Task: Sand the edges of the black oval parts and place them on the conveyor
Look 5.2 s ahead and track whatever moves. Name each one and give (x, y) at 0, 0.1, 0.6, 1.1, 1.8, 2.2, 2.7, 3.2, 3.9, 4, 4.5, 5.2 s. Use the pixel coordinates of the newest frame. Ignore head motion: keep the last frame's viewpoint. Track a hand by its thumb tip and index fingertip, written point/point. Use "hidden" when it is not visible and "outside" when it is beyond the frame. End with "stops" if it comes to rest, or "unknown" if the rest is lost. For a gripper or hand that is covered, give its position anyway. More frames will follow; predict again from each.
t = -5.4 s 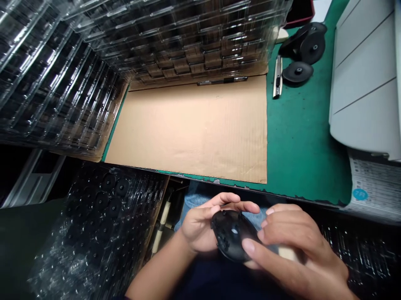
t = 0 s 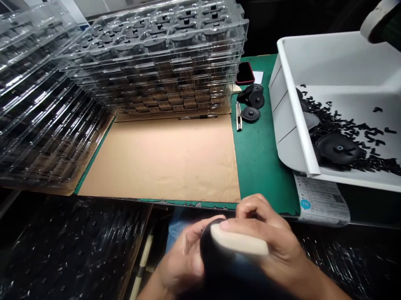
cream sanding sponge: (239, 242) (231, 251) (239, 235) (250, 224) (218, 245) (215, 243) (232, 254) (225, 242) (233, 226) (223, 245) (217, 251) (216, 244)
black oval part: (216, 248) (216, 251) (216, 250) (214, 235) (204, 223) (204, 223) (206, 225) (208, 245) (201, 227) (205, 225) (200, 225) (206, 238)
left hand: (203, 267)/(225, 220) (202, 267)/(225, 221) (202, 265)/(227, 226) (203, 257)/(215, 210) (203, 250)/(205, 204) (203, 246)/(205, 204) (199, 244)/(209, 205) (194, 217)/(222, 249) (193, 260)/(197, 202) (195, 256)/(198, 201) (192, 248)/(196, 202) (194, 244)/(213, 217)
right hand: (235, 237)/(221, 225) (234, 240)/(217, 231) (233, 234)/(217, 225) (233, 234)/(229, 218) (212, 246)/(205, 231) (206, 245)/(197, 230) (227, 252)/(214, 240) (220, 252)/(212, 250) (218, 234)/(211, 222) (215, 243)/(209, 230) (212, 250)/(203, 235) (224, 233)/(206, 224)

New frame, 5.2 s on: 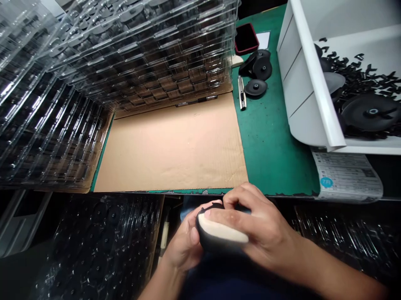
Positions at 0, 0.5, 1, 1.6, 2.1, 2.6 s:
cream sanding sponge: (222, 231) (229, 230) (246, 237) (245, 235) (261, 225) (251, 234)
black oval part: (212, 225) (209, 221) (211, 213) (203, 228) (210, 235) (209, 235)
left hand: (199, 232)/(219, 204) (196, 226)/(213, 199) (203, 227)/(206, 191) (181, 228)/(207, 203) (190, 227)/(216, 213) (188, 230)/(219, 213)
right hand: (231, 219)/(210, 212) (230, 223)/(211, 212) (229, 234)/(218, 195) (242, 242)/(209, 241) (238, 221)/(232, 220) (226, 238)/(228, 240)

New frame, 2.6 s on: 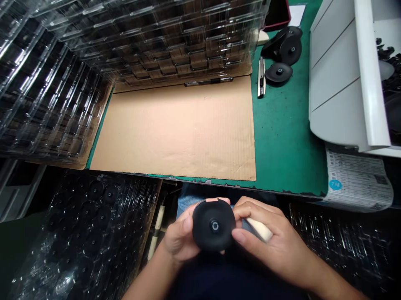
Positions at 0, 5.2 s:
cream sanding sponge: (259, 229) (312, 203)
right hand: (232, 230)/(232, 232) (281, 203)/(253, 180)

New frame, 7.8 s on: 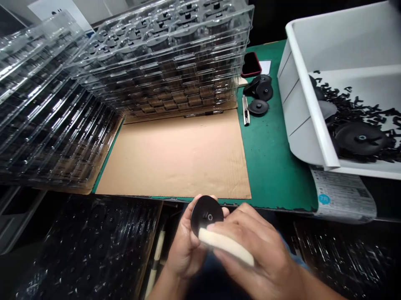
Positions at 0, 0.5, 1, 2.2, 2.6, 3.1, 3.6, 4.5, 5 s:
cream sanding sponge: (226, 246) (226, 245) (263, 223) (229, 233) (223, 237) (249, 223) (238, 215) (252, 245) (238, 271)
black oval part: (207, 217) (209, 218) (210, 221) (211, 218) (211, 216) (212, 229) (215, 231) (215, 218) (207, 226)
left hand: (200, 235)/(204, 197) (199, 234)/(206, 198) (194, 218)/(215, 202) (201, 242)/(200, 198) (202, 237)/(203, 198) (194, 227)/(216, 202) (201, 232)/(215, 205) (207, 232)/(208, 199) (190, 230)/(204, 203)
right hand: (217, 245)/(205, 229) (218, 249)/(206, 232) (254, 224)/(242, 206) (221, 235)/(215, 215) (218, 242)/(211, 223) (246, 221)/(234, 205) (234, 215)/(217, 205) (231, 242)/(224, 198) (228, 261)/(194, 240)

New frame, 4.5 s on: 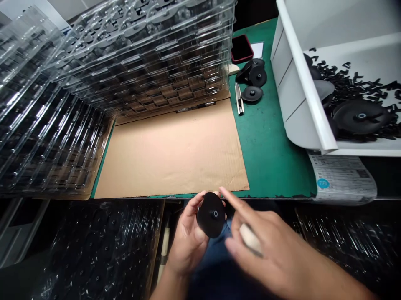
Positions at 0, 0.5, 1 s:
cream sanding sponge: (251, 238) (238, 264) (258, 222)
black oval part: (212, 214) (204, 222) (209, 231)
left hand: (204, 229)/(205, 195) (186, 228)/(201, 199) (187, 225)/(211, 205)
right hand: (230, 237)/(220, 193) (229, 254)/(192, 238) (240, 217)/(226, 198)

